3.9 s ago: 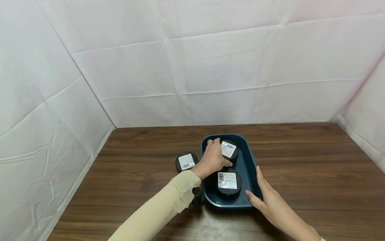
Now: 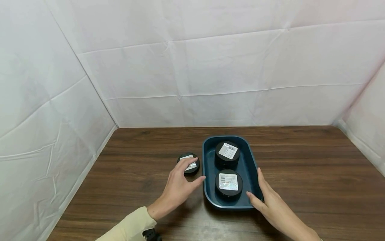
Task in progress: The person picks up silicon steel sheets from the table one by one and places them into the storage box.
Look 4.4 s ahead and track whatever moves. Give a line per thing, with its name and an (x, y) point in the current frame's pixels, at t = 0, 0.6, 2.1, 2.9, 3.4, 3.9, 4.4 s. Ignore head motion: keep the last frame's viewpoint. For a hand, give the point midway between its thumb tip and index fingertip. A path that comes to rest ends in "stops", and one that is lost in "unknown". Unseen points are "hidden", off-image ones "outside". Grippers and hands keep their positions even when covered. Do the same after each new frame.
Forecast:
left hand: (203, 166) (198, 164) (190, 161) stops

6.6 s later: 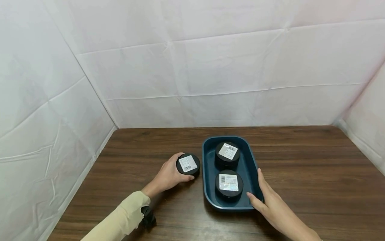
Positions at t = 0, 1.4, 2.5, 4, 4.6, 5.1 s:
black round silicon steel sheet with white label: (188, 165) (189, 167) (189, 170) (198, 171) (208, 173) (213, 175)
left hand: (191, 162) (193, 166) (193, 170) (202, 169) (211, 171) (216, 173)

